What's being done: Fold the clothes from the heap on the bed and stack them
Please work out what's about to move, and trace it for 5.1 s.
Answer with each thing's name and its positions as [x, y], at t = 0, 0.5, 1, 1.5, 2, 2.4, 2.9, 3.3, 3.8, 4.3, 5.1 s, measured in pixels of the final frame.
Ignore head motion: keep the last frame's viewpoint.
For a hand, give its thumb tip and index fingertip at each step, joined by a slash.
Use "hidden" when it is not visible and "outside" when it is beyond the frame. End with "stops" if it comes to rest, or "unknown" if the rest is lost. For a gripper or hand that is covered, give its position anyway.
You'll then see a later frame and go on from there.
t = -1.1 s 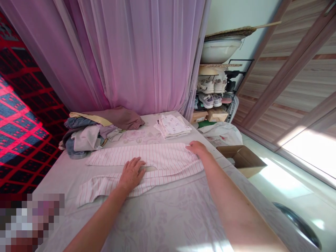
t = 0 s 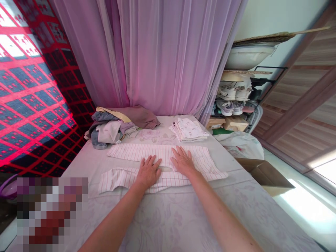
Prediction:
pink and white striped pants: [166, 160] [163, 160] [164, 159] [163, 159] [164, 160] [169, 162] [168, 164] [166, 163] [170, 167] [168, 166] [175, 164]
left hand: [159, 170]/[161, 161] [131, 156]/[131, 153] [113, 153]/[109, 155] [112, 150]/[111, 147] [138, 153]/[140, 152] [111, 153]/[106, 154] [98, 160]/[95, 160] [120, 186]/[123, 171] [121, 183]/[119, 190] [130, 171]/[134, 166] [132, 167]/[134, 160]
right hand: [172, 158]/[173, 150] [169, 162]/[169, 154] [169, 163]/[169, 155] [169, 162]/[169, 155] [172, 162]/[170, 156] [203, 156]/[209, 159] [198, 150]/[201, 152] [196, 171]/[194, 164] [200, 179]/[198, 178] [178, 158]/[175, 154] [150, 161]/[150, 154]

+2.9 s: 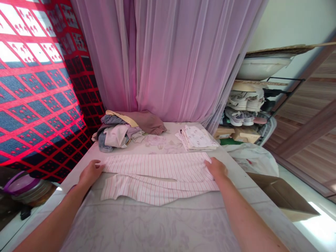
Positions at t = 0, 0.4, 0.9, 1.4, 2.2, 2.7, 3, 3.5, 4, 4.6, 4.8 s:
pink and white striped pants: [174, 172] [173, 172] [177, 177] [175, 175] [182, 173] [177, 175] [175, 175] [173, 174] stops
left hand: [104, 162]/[100, 161] [124, 192]/[128, 176] [126, 190]/[123, 197] [135, 177]/[139, 172] [137, 172]/[139, 165] [130, 163]/[124, 156] [130, 163]/[124, 156] [131, 163]/[125, 157] [108, 161]/[107, 159] [110, 153]/[108, 157] [108, 157]/[106, 157]
right hand: [207, 160]/[210, 162] [205, 184]/[202, 175] [210, 193]/[207, 192] [185, 168]/[182, 162] [156, 168]/[155, 160] [193, 165]/[193, 158] [196, 163]/[198, 157] [188, 167]/[188, 160] stops

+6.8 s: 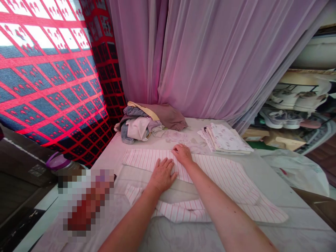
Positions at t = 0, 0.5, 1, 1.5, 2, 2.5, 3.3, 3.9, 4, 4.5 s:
pink and white striped pants: [185, 174] [198, 175] [196, 174] [198, 174] [194, 174] [202, 180] [195, 165] [192, 167] [193, 167] [197, 169]
right hand: [172, 150]/[173, 150] [212, 165]/[211, 158] [222, 169]/[224, 161] [227, 177]/[228, 169] [227, 181]/[229, 173] [260, 214]/[244, 202] [247, 165]/[246, 161] [253, 178]/[256, 169] [251, 175]/[253, 166] [251, 175]/[249, 168]

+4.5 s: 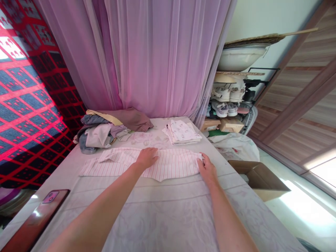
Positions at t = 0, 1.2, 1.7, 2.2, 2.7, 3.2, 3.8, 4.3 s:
pink and white striped pants: [159, 165] [153, 158] [156, 163] [153, 162] [153, 163] [153, 159] [150, 161] [146, 161]
left hand: [157, 156]/[158, 151] [167, 180]/[169, 171] [154, 156]/[156, 154] [141, 150]/[137, 151] [148, 153]/[148, 152] [170, 177]/[173, 170] stops
right hand: [199, 159]/[199, 153] [193, 152]/[193, 149] [195, 153]/[195, 149] [195, 152]/[196, 152] [192, 150]/[194, 153] [194, 157]/[194, 151] [178, 162]/[179, 154] [177, 161]/[177, 154]

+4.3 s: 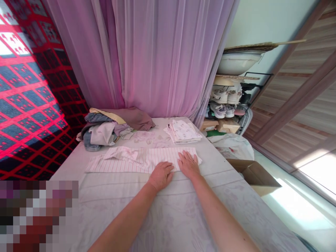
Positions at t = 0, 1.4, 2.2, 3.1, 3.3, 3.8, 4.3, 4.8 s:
left hand: [173, 173]/[175, 168] [93, 159]/[91, 152] [90, 168]/[95, 164] [86, 166]/[90, 161] [102, 164]/[106, 157] [125, 167]/[127, 164] [136, 159]/[133, 153] [102, 159]/[103, 155]
right hand: [179, 159]/[179, 153] [179, 160]/[179, 154] [179, 161]/[178, 156] [179, 161]/[178, 156] [178, 162]/[176, 156] [163, 178]/[159, 174] stops

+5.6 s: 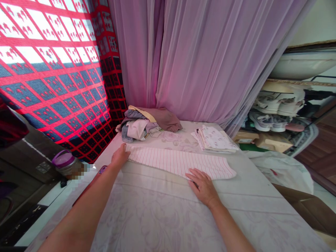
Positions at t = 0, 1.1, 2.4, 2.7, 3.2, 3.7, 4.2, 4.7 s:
left hand: [129, 151]/[125, 144] [158, 158]/[153, 149] [193, 184]/[196, 175] stops
right hand: [190, 180]/[185, 175] [193, 161]/[191, 155] [210, 175]/[206, 173] [222, 174]/[216, 172] [223, 159]/[226, 156] [220, 162]/[219, 161] [221, 156]/[222, 153] [205, 162]/[205, 155]

